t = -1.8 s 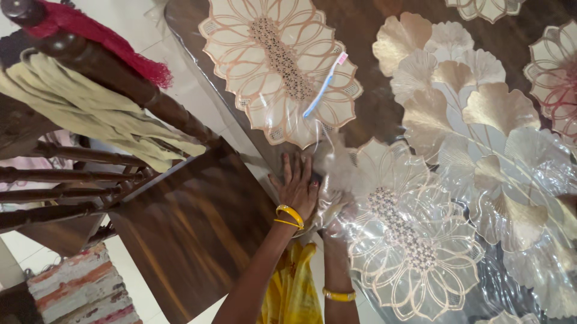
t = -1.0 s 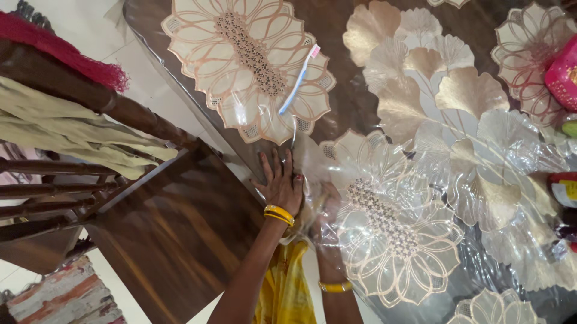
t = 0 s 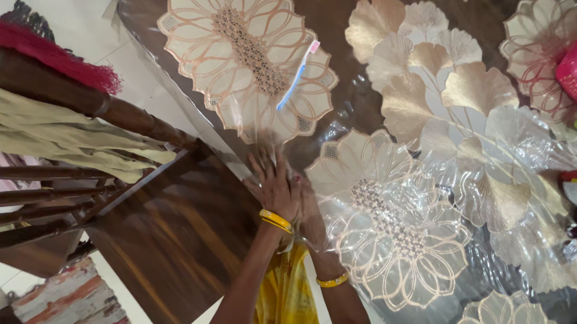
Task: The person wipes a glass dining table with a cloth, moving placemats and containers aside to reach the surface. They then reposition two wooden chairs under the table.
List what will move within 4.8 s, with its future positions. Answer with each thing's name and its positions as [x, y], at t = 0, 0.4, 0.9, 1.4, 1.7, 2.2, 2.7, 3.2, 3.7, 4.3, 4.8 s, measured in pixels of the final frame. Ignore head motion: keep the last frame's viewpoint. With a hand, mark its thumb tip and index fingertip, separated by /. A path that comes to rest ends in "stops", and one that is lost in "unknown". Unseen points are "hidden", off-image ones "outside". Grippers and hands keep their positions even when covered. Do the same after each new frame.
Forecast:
grey-beige wiping cloth: [287, 180] [260, 224] [300, 230] [347, 206] [355, 183] [343, 154] [338, 149] [342, 129] [322, 116] [325, 162] [304, 171]
left hand: [300, 177]/[277, 148] [278, 175]/[265, 146] [261, 182]/[240, 164] [301, 212]/[268, 178] [298, 214]/[264, 180] [298, 218]/[265, 183] [297, 218]/[266, 181] [288, 217]/[259, 194] [276, 195]/[245, 182] [293, 197]/[252, 174] [292, 198]/[257, 174]
right hand: [300, 180]/[283, 165] [260, 206]/[254, 201] [298, 270]/[308, 221] [323, 216]/[321, 208] [333, 189]/[330, 184] [323, 166]/[322, 161] [316, 161]/[317, 161] [316, 142]/[317, 142] [331, 140]/[328, 133] [342, 158]/[342, 155] [300, 201]/[295, 190]

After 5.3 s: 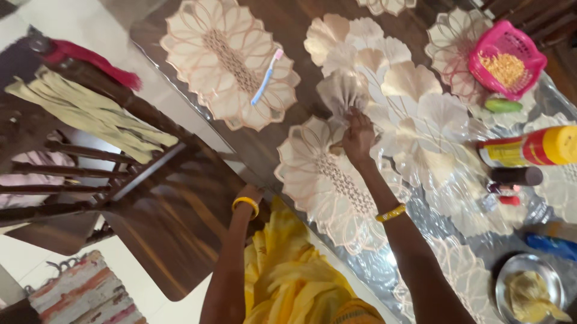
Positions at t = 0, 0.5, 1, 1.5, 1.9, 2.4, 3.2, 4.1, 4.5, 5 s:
grey-beige wiping cloth: [343, 101] [265, 201] [289, 146] [295, 128] stops
dark wooden chair draped with beige and red cloths: [140, 176] [140, 176] [140, 176] [140, 176] [140, 176] [140, 176] outside outside [39, 158] [75, 157]
left hand: [267, 189]/[257, 190] [231, 231]/[227, 219] [116, 284]/[117, 269] [97, 285]/[101, 271] [77, 288]/[82, 273] outside outside outside outside outside
right hand: [353, 131]/[347, 120] [262, 227]/[255, 223] [214, 220]/[207, 211] [193, 256]/[199, 254] [181, 265]/[191, 258] outside outside outside outside outside

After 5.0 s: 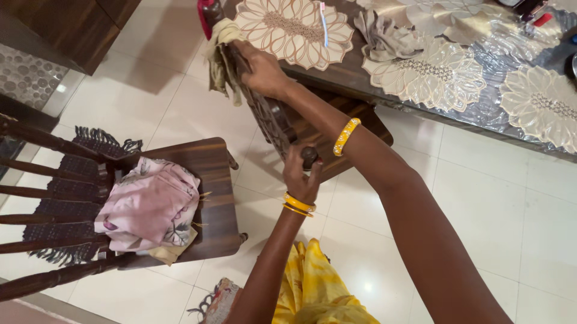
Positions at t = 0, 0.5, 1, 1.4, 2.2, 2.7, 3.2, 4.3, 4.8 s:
dark wooden chair draped with beige and red cloths: [288, 117] [314, 104] [313, 101] [315, 105] [318, 109] [318, 105] [287, 127] [295, 118] [303, 114]
left hand: [319, 158]/[313, 147] [375, 140]/[368, 116] [341, 135]/[343, 116] [268, 67]/[284, 62] [281, 9]/[283, 19] [284, 17]/[281, 22] [227, 64]/[228, 68] [246, 48]/[240, 54] [256, 51]/[255, 56]
right hand: [247, 74]/[234, 34] [304, 46]/[312, 3] [296, 37]/[314, 19] [313, 40]/[323, 30] [341, 144]/[335, 140] [328, 139]/[329, 130] [322, 164]/[315, 157] [330, 130]/[328, 131] [340, 125]/[339, 124]

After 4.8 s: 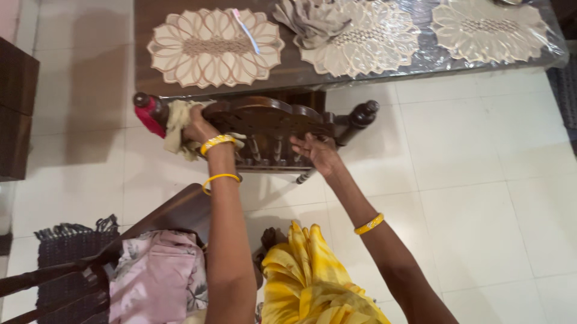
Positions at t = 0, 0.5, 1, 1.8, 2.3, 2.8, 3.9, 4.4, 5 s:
dark wooden chair draped with beige and red cloths: [264, 131] [275, 133] [280, 152] [270, 220] [276, 232] [310, 236] [366, 179] [416, 168] [455, 170]
left hand: [197, 105]/[198, 108] [194, 98]/[199, 101] [195, 121]/[195, 121] [159, 210]/[161, 205] [165, 212]/[171, 206] [215, 187]/[218, 184] [293, 128]/[290, 129] [369, 146]/[364, 150] [440, 167]/[428, 166]
right hand: [309, 136]/[307, 134] [355, 114]/[365, 94] [350, 134]/[356, 138] [310, 272]/[317, 269] [315, 287]/[325, 289] outside [467, 180]/[467, 191] [547, 140]/[550, 151] outside

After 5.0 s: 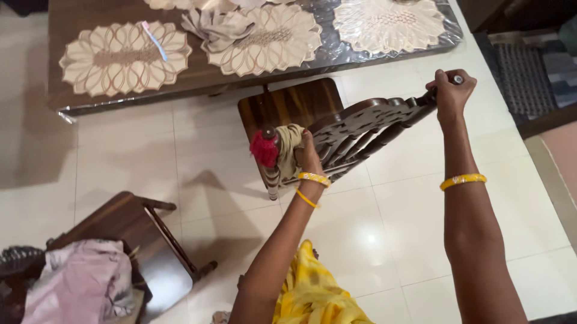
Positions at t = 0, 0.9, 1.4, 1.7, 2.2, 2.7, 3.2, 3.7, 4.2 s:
dark wooden chair draped with beige and red cloths: [325, 135] [328, 130] [356, 136] [367, 117] [351, 107] [365, 101] [379, 91] [378, 91] [368, 96]
left hand: [306, 130]/[308, 135] [274, 128]/[263, 124] [313, 120]/[306, 122] [313, 72]/[304, 77] [272, 65]/[266, 71] [296, 77]/[291, 78] [332, 73]/[325, 59] [324, 105]/[311, 111] [300, 99]/[308, 89]
right hand: [438, 71]/[439, 77] [433, 78]/[434, 81] [478, 119]/[481, 125] [481, 114]/[484, 119] [443, 90]/[445, 96] [465, 66]/[465, 76] [482, 29]/[480, 40] [462, 86]/[427, 93] [466, 72]/[433, 65]

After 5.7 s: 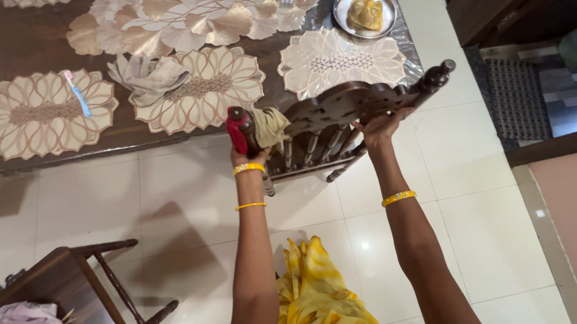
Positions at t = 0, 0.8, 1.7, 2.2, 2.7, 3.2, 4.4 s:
dark wooden chair draped with beige and red cloths: [320, 126] [311, 135] [309, 134] [313, 135] [314, 124] [316, 119] [316, 119]
left hand: [234, 135]/[244, 124] [223, 144]/[237, 134] [240, 131]/[269, 129] [259, 126]/[262, 128] [272, 109]/[270, 114] [266, 123]/[268, 117] outside
right hand: [415, 112]/[384, 100] [404, 126]/[370, 111] [418, 119]/[376, 122] [423, 115]/[382, 116] [422, 106]/[384, 108] [404, 115]/[376, 120] [128, 319]/outside

